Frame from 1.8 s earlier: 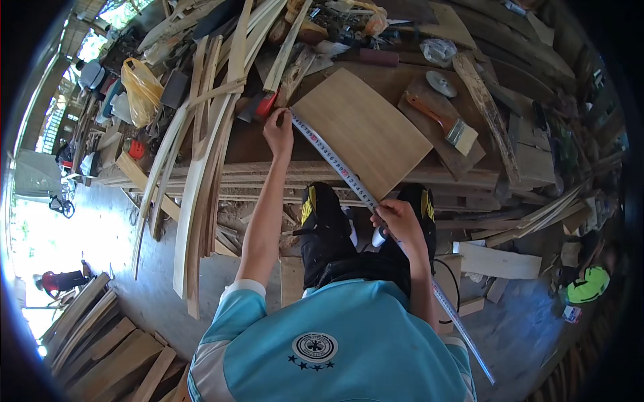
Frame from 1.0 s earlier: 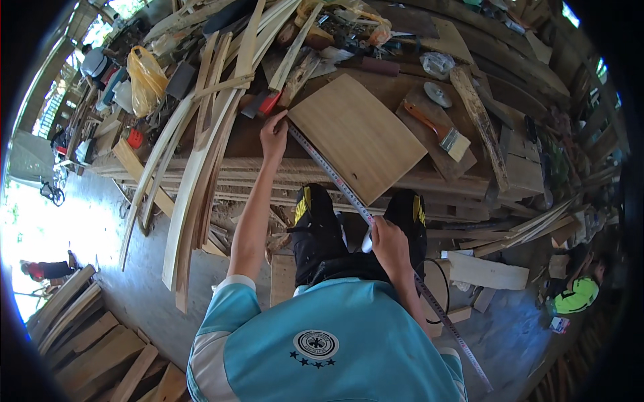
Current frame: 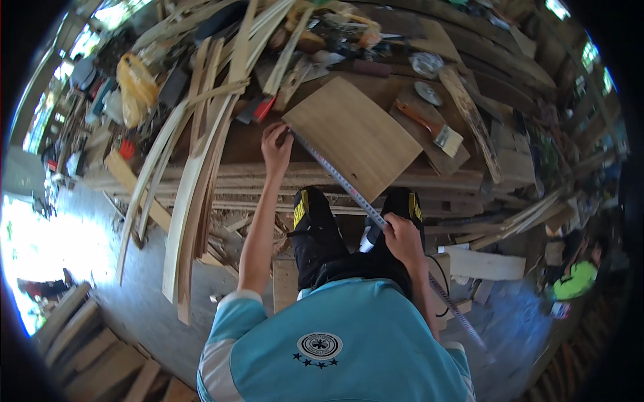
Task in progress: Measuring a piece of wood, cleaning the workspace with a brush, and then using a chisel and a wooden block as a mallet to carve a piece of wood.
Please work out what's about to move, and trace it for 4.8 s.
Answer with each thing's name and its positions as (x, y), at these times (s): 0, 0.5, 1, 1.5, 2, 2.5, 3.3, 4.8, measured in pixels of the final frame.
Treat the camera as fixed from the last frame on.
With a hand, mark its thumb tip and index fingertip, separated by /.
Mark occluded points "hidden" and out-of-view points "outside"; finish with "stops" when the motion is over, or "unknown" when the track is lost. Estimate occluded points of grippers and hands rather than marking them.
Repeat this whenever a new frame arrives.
long metal ruler: (384, 225) (452, 242) (414, 209) (389, 194) (370, 194) (407, 177) (390, 188) (422, 177)
left hand: (288, 133)/(287, 124) (327, 183)/(328, 176) (313, 120)/(310, 115) (293, 109)/(292, 104) (309, 102)/(307, 100) (311, 120)/(306, 117) (292, 177)/(317, 175) (302, 183)/(303, 186)
right hand: (387, 225)/(387, 223) (455, 243)/(456, 242) (409, 204)/(411, 205) (385, 187)/(386, 186) (371, 195)/(371, 204) (416, 185)/(423, 184) (402, 179)/(416, 180) (421, 171)/(429, 173)

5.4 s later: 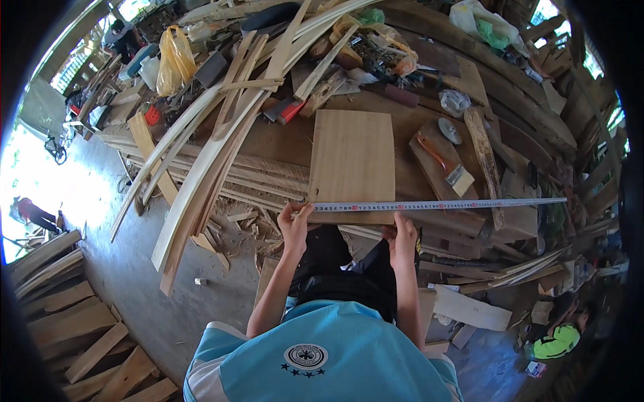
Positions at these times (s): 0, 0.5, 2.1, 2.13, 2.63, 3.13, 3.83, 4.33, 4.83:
long metal ruler: (428, 205) (425, 209) (428, 218) (428, 218) (427, 216) (426, 216) (432, 215) (543, 234) (501, 168)
left hand: (308, 205)/(305, 207) (307, 207)/(305, 210) (305, 211)/(302, 214) (305, 212)/(302, 214) (308, 211)/(308, 213) (312, 209)/(310, 209) (310, 210)/(307, 213) (316, 206)/(316, 200) (307, 194)/(316, 194)
right hand: (397, 214)/(397, 216) (396, 212)/(399, 211) (400, 215)/(397, 216) (399, 215)/(397, 216) (399, 215)/(400, 215) (404, 211)/(409, 212) (402, 211)/(405, 214) (479, 244)/(486, 227) (452, 285)/(452, 281)

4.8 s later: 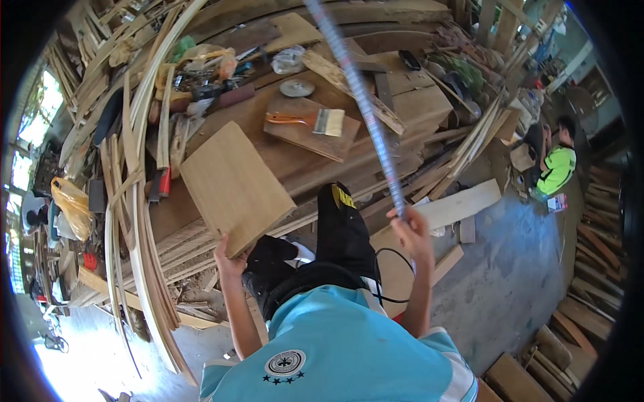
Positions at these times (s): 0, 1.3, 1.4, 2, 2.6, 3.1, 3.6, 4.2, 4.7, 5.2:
long metal ruler: (354, 85) (365, 52) (370, 63) (365, 55) stops
light rectangular wooden board: (235, 187) (238, 188) (239, 188) (238, 186) (262, 208) (272, 45) (268, 36) (258, 37) stops
paintbrush with orange handle: (312, 121) (312, 121) (312, 121) (312, 121) (312, 121) (312, 121) (312, 121) (312, 121) (312, 121) (323, 107)
maroon sandpaper block: (235, 96) (235, 96) (235, 96) (235, 96) (235, 96) (235, 96) (235, 96) (247, 98) (326, 73) (319, 81)
left hand: (224, 234)/(234, 226) (226, 228)/(226, 231) (228, 227)/(223, 232) (228, 225)/(224, 233) (263, 255)/(264, 252) (233, 172)/(217, 164) (232, 175)/(217, 165) (233, 174)/(218, 166) (230, 170)/(216, 162) (333, 171)/(337, 172)
right hand: (394, 219)/(393, 215) (376, 80)/(376, 67) (374, 87)/(373, 72) (292, 204)/(290, 204) (321, 235)/(316, 216) (321, 38)/(319, 35) (293, 36)/(301, 39) (258, 101)/(259, 86) (327, 91)/(341, 75) (332, 123)/(338, 118)

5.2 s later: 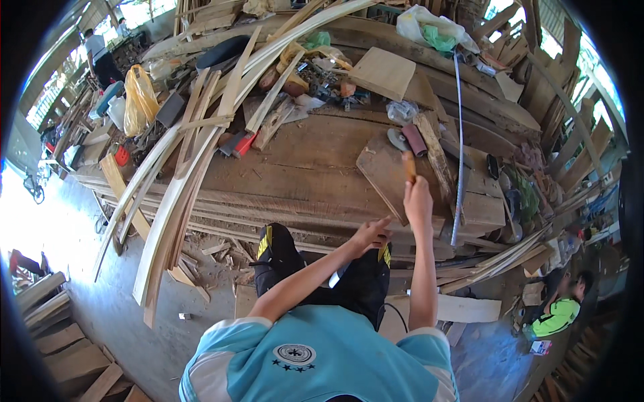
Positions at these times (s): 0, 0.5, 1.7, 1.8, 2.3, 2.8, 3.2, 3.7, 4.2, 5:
paintbrush with orange handle: (410, 167) (414, 214) (347, 219) (379, 178) (389, 190) (382, 192) (390, 198) (390, 191) (393, 191) (365, 189)
dark brown wooden board: (387, 179) (354, 187) (339, 207) (337, 212) (333, 140) (363, 121) (372, 128) stops
short rough wood piece: (273, 123) (273, 123) (273, 123) (273, 123) (273, 123) (273, 123) (273, 123) (274, 121) (290, 143) (327, 172)
left hand: (387, 223)/(388, 225) (320, 202)/(321, 211) (302, 230)/(323, 229) (318, 234)/(327, 231) (321, 163)/(327, 162) (376, 149)/(378, 153) (333, 139)/(327, 134) (264, 146)/(259, 137) (290, 172)/(280, 160) (329, 209)/(315, 192)
right hand: (407, 184)/(414, 182) (431, 186)/(428, 194) (365, 210)/(366, 210) (394, 175)/(394, 177) (402, 215)/(404, 213) (384, 219)/(395, 214) (393, 222)/(403, 219) (392, 219)/(401, 217) (394, 217)/(402, 216) (378, 215)/(383, 211)

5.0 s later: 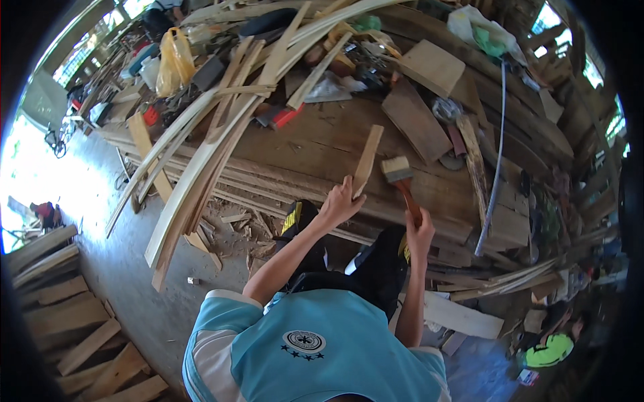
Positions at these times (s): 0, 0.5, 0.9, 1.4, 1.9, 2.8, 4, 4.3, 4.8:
paintbrush with orange handle: (402, 185) (413, 191) (415, 196) (413, 197) (423, 212) (375, 167) (380, 197) (393, 147) (382, 112)
dark brown wooden board: (416, 122) (416, 122) (416, 122) (416, 122) (415, 123) (252, 244) (412, 129) stops
short rough wood piece: (367, 161) (343, 160) (346, 69) (356, 63) stops
left hand: (363, 199)/(352, 179) (332, 181)/(334, 178) (343, 86)/(343, 86) (328, 128)/(327, 117) (400, 116)/(397, 123) (230, 243)/(245, 237) (393, 143)/(388, 139) (309, 160)/(308, 148) (303, 142)/(298, 143)
right hand: (411, 214)/(416, 210) (417, 220)/(423, 220) (404, 226)/(408, 232) (410, 227)/(408, 233) (447, 229)/(446, 225) (391, 148)/(391, 154) (398, 190)/(398, 188) (394, 140)/(395, 138) (376, 103)/(379, 105)

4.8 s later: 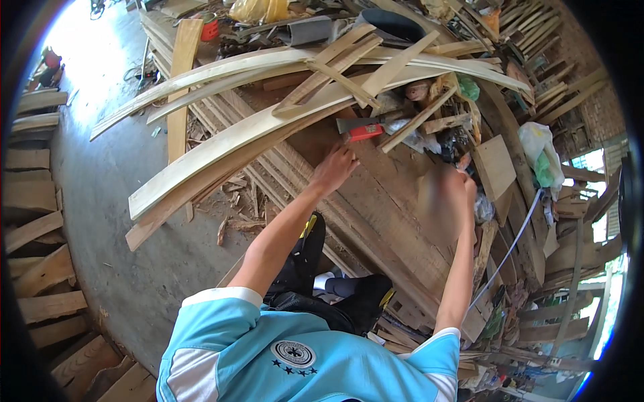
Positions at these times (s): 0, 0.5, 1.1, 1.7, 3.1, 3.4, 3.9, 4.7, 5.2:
paintbrush with orange handle: (443, 187) (383, 239) (409, 162) (332, 168) (363, 163) (329, 169) (402, 176) (445, 251) (445, 243)
left hand: (357, 164)/(349, 160) (376, 182)/(380, 167) (398, 237)/(409, 211) (386, 213)/(404, 200) (396, 228)/(408, 205) (397, 228)/(408, 205) (394, 227)/(407, 204) (328, 101)/(307, 79) (313, 86)/(297, 89)
right hand: (443, 177)/(443, 178) (390, 241)/(390, 237) (406, 164)/(406, 162) (341, 163)/(339, 158) (376, 150)/(373, 152) (334, 168)/(335, 162) (415, 184)/(416, 181) (428, 265)/(436, 261) (425, 252)/(439, 256)

